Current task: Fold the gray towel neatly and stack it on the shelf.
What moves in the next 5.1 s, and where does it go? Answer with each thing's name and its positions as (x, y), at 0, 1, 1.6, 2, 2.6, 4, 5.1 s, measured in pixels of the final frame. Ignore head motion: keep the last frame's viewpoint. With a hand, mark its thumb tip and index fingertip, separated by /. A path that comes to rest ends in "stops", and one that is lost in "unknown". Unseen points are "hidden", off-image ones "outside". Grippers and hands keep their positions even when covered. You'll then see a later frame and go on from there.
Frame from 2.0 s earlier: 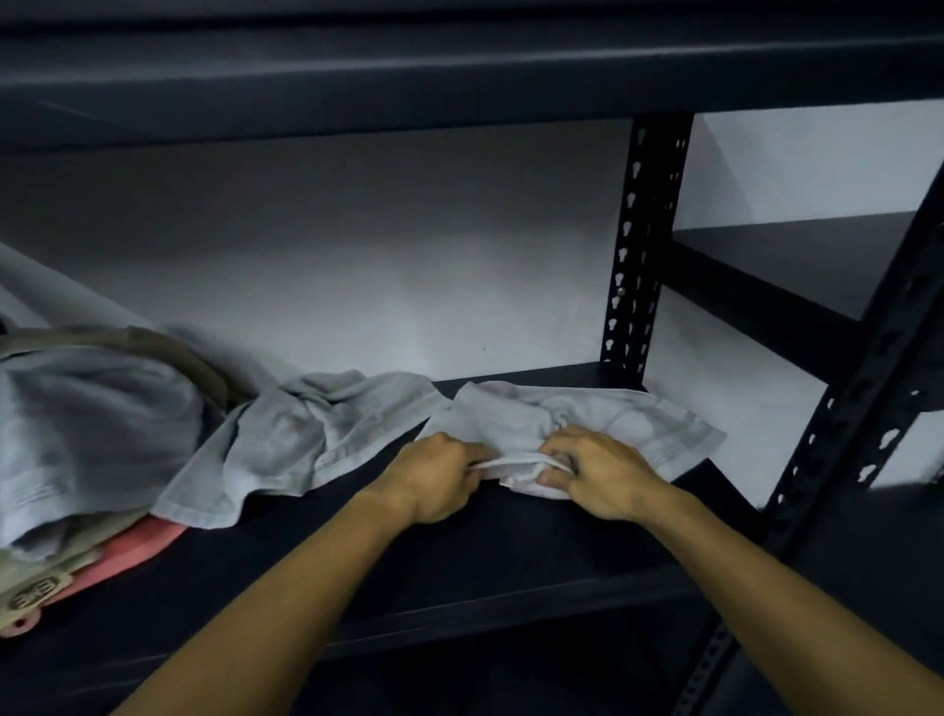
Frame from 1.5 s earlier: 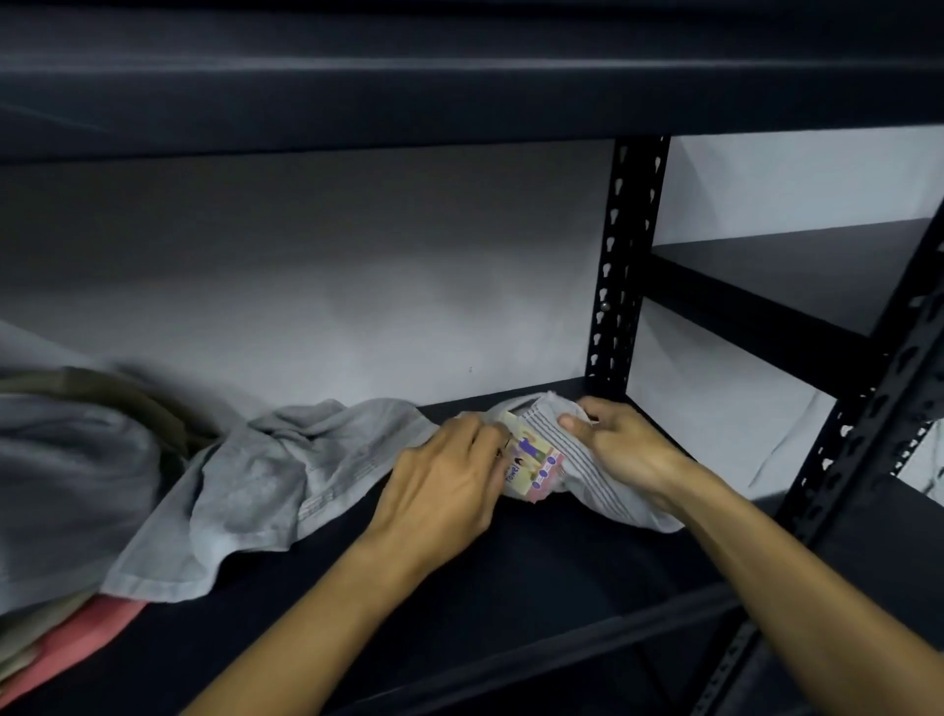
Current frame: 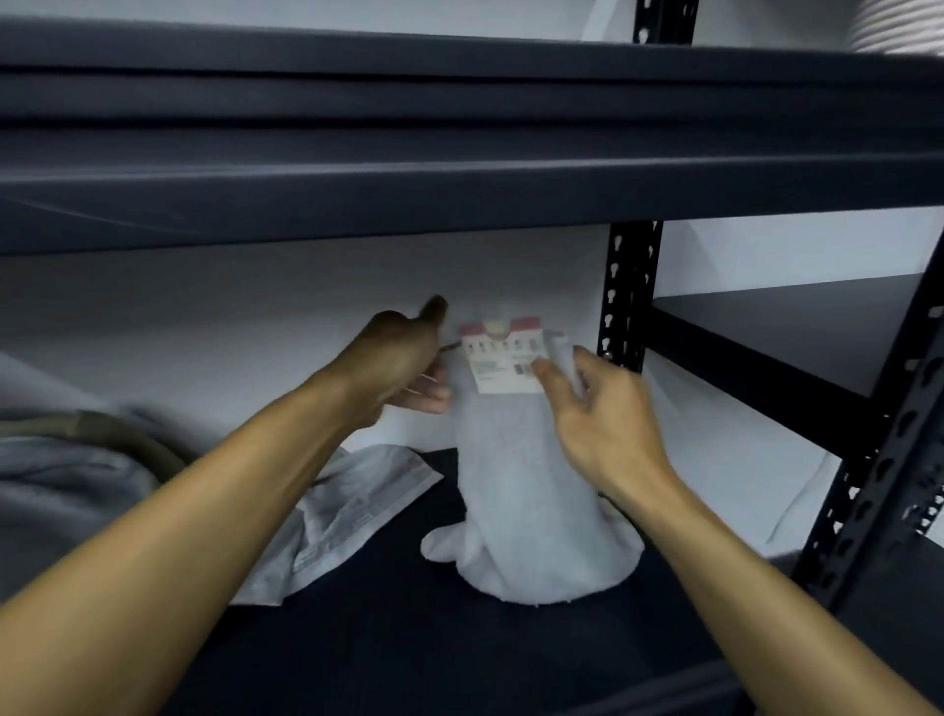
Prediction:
light gray striped face towel with tag: (528, 472) (540, 566) (544, 548) (543, 545) (540, 544) (542, 557) (566, 572)
left hand: (451, 305)/(451, 349) (489, 458)/(485, 475) (497, 487)/(494, 505) (508, 663)/(510, 595) (509, 596)/(494, 565) (457, 652)/(447, 654) (462, 664)/(449, 668)
right hand: (539, 357)/(538, 384) (554, 438)/(590, 423) (578, 517)/(588, 497) (557, 648)/(554, 584) (577, 593)/(599, 534) (639, 681)/(601, 599) (705, 596)/(742, 564)

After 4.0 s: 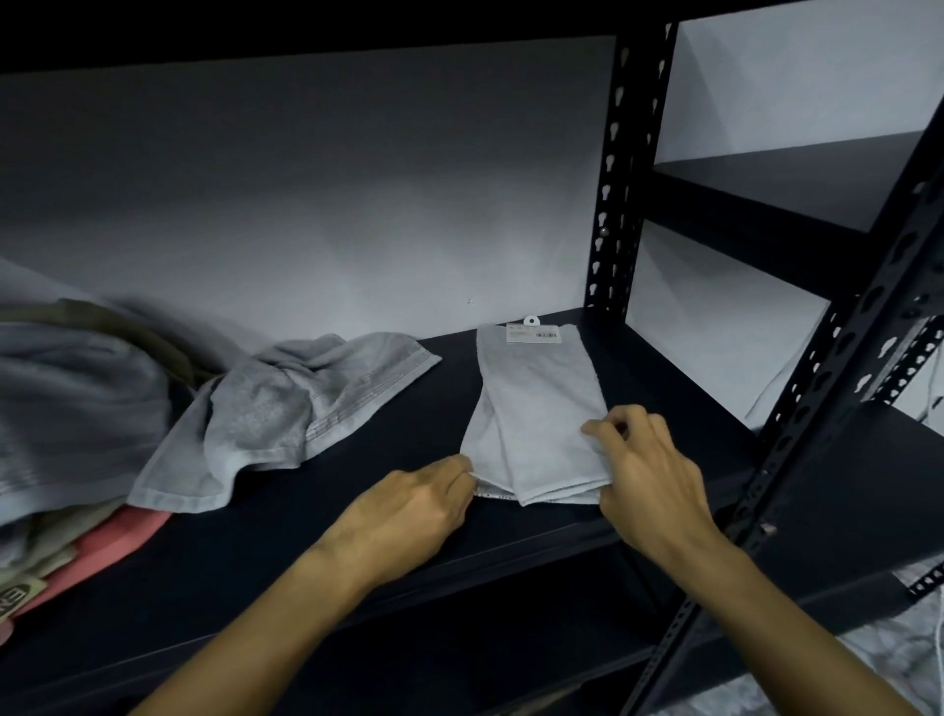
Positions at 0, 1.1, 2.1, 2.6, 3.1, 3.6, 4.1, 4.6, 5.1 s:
light gray striped face towel with tag: (538, 413) (560, 423) (534, 429) (553, 417) (557, 423) (554, 422) (552, 434) (563, 436) (548, 435)
left hand: (463, 492)/(454, 496) (468, 498)/(456, 504) (465, 504)/(465, 502) (450, 507)/(458, 496) (454, 515)/(458, 508) (453, 519)/(455, 487) (470, 522)/(468, 516) (474, 518)/(470, 528) (474, 524)/(470, 525)
right hand: (624, 508)/(593, 446) (688, 437)/(723, 409) (582, 409)/(568, 395) (522, 493)/(516, 493) (490, 506)/(474, 497) (478, 526)/(472, 507) (667, 427)/(667, 404) (690, 412)/(702, 410) (609, 420)/(603, 389)

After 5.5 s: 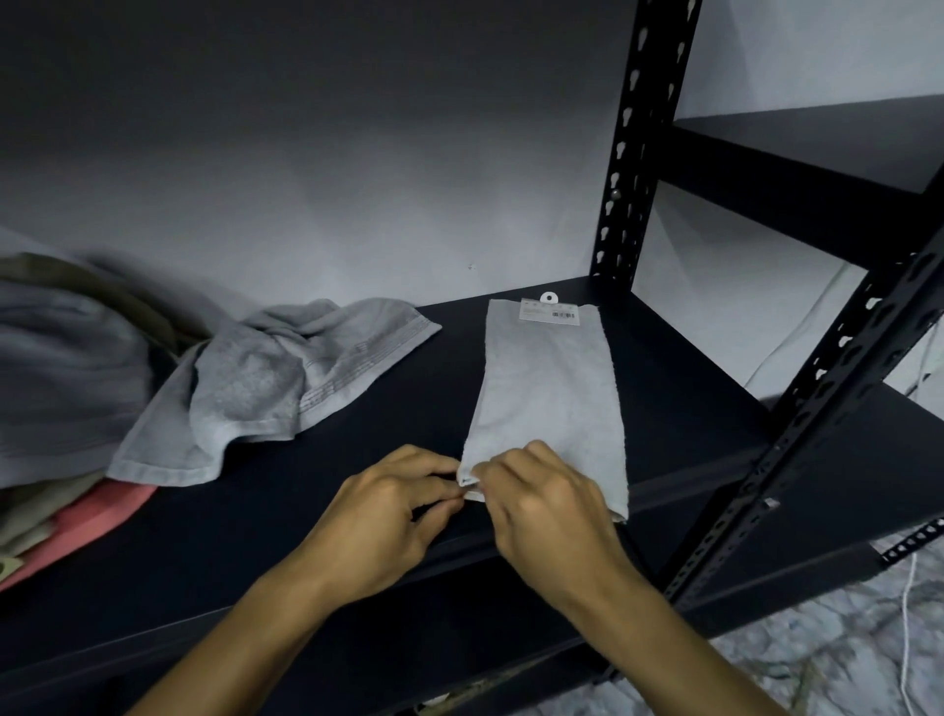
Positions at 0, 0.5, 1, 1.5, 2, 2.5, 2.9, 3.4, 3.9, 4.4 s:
light gray striped face towel with tag: (549, 399) (547, 395) (544, 398) (543, 395) (543, 396) (543, 414) (528, 433) (515, 391) (507, 377) (507, 385)
left hand: (463, 508)/(476, 490) (459, 507)/(476, 483) (447, 427)/(451, 424) (488, 405)/(480, 410) (480, 398)/(469, 406) (511, 532)/(514, 464) (480, 553)/(501, 510) (459, 357)/(453, 346) (454, 329)/(437, 339) (468, 336)/(452, 347)
right hand: (500, 501)/(483, 491) (500, 457)/(490, 453) (489, 514)/(476, 490) (512, 478)/(501, 468) (510, 488)/(504, 466) (582, 524)/(559, 464) (626, 526)/(589, 500) (561, 357)/(553, 350) (546, 328)/(559, 332) (533, 338)/(544, 343)

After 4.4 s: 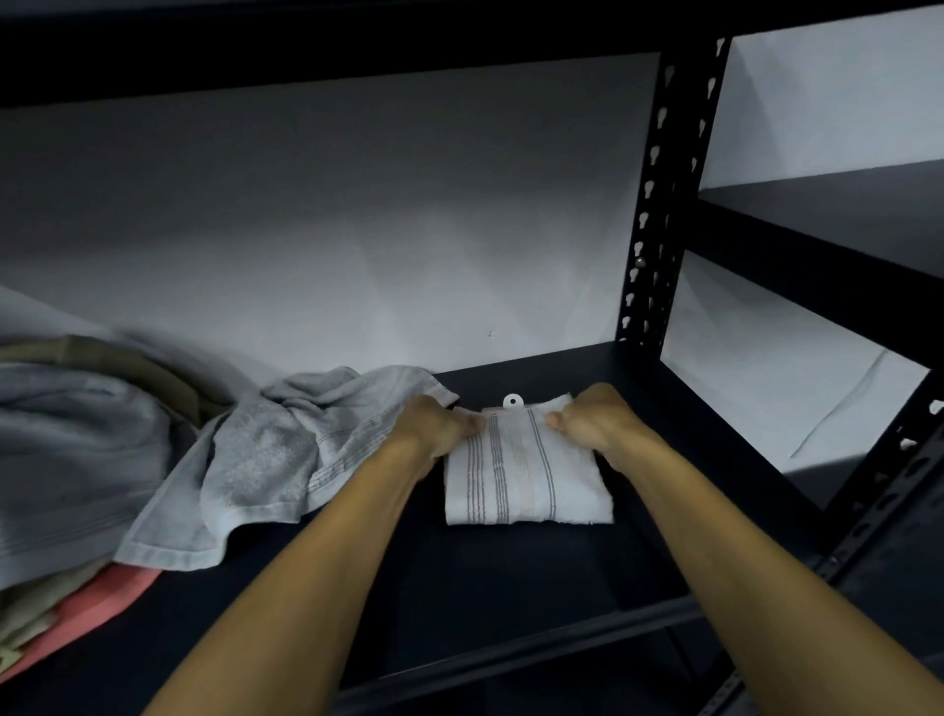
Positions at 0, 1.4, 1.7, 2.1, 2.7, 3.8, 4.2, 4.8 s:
light gray striped face towel with tag: (524, 465) (516, 522) (509, 524) (514, 514) (492, 510) (492, 530) (503, 534) (506, 532)
left hand: (483, 412)/(466, 423) (504, 493)/(497, 437) (480, 505)/(480, 451) (428, 476)/(498, 439) (490, 611)/(476, 559) (472, 472)/(456, 438) (478, 479)/(466, 475) (489, 473)/(472, 454)
right hand: (551, 415)/(564, 418) (521, 490)/(517, 436) (520, 500)/(518, 446) (451, 561)/(483, 536) (598, 516)/(533, 497) (531, 464)/(549, 487) (541, 460)/(543, 458) (537, 445)/(534, 460)

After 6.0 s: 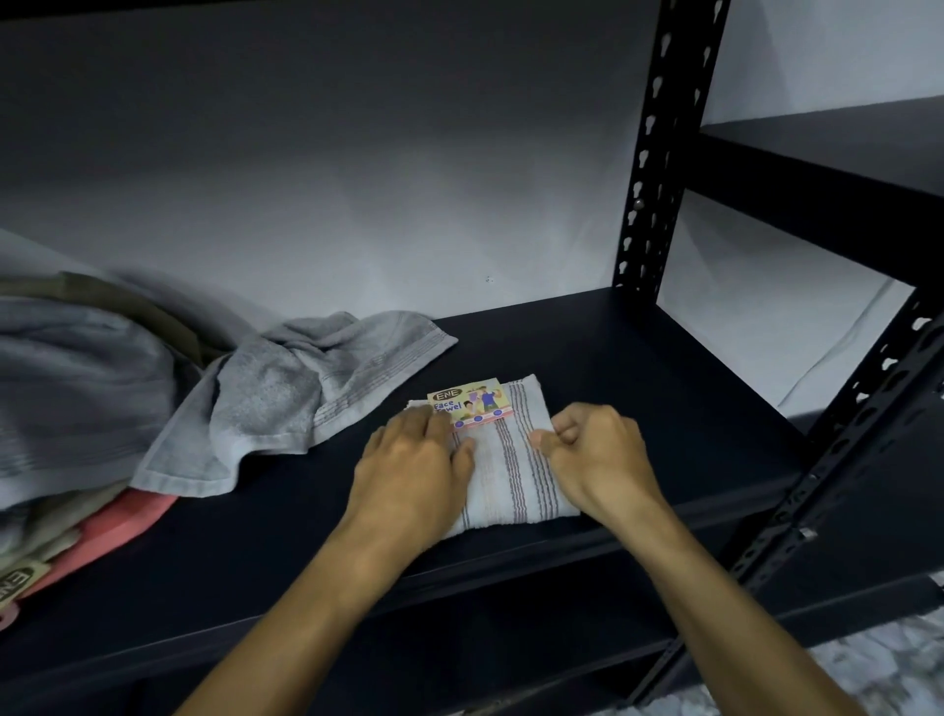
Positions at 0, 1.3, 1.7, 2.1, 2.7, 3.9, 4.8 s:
light gray striped face towel with tag: (494, 458) (472, 458) (538, 388) (598, 326) (606, 313) (623, 315) (623, 315)
light gray striped face towel with tag: (283, 393) (283, 393) (283, 393) (283, 393) (283, 393) (318, 370) (379, 432)
left hand: (469, 435)/(446, 409) (461, 471)/(439, 405) (537, 397)/(514, 354) (605, 334)/(569, 306) (612, 319)/(576, 292) (322, 438)/(310, 378) (326, 401)/(350, 409)
right hand: (535, 427)/(545, 444) (486, 438)/(502, 414) (555, 387)/(555, 347) (605, 317)/(606, 292) (625, 306)/(618, 281) (333, 420)/(328, 389) (399, 361)/(407, 325)

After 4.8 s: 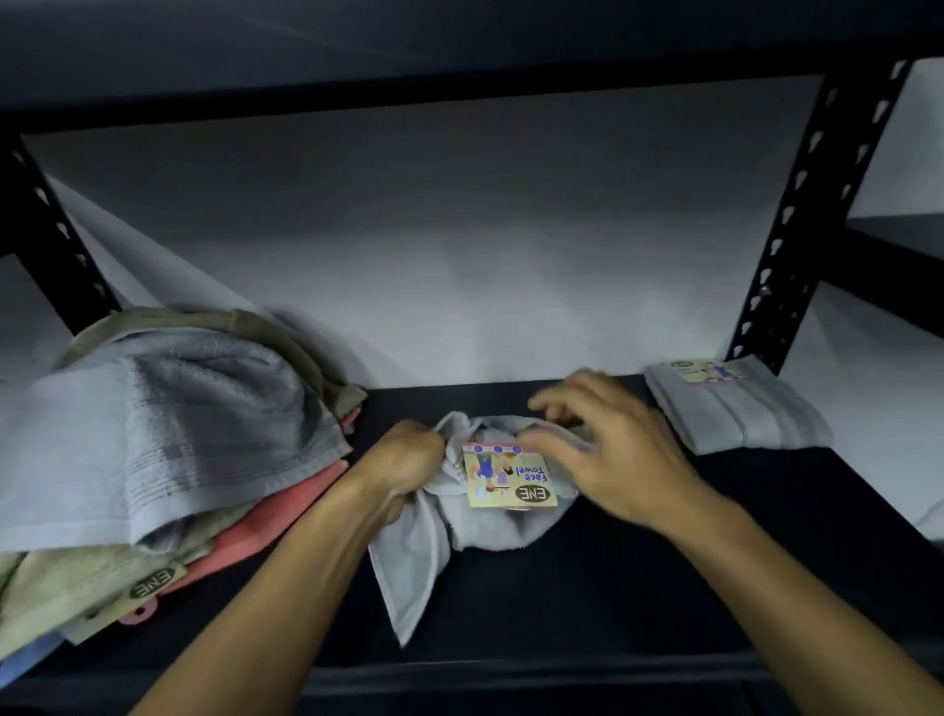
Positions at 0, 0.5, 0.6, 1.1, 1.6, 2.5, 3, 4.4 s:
light gray striped face towel with tag: (479, 495) (490, 485) (507, 462) (593, 405) (582, 448) (533, 515) (515, 505) (554, 522)
left hand: (435, 456)/(455, 467) (427, 377)/(430, 390) (432, 339)/(433, 347) (548, 325)/(552, 303) (534, 341)/(546, 306) (475, 430)/(477, 424) (458, 441)/(447, 423) (519, 601)/(518, 574)
right hand: (521, 436)/(530, 400) (566, 400)/(546, 392) (576, 359)/(552, 344) (609, 196)/(581, 181) (614, 317)/(606, 311) (554, 420)/(550, 414) (510, 537)/(506, 454) (558, 603)/(540, 526)

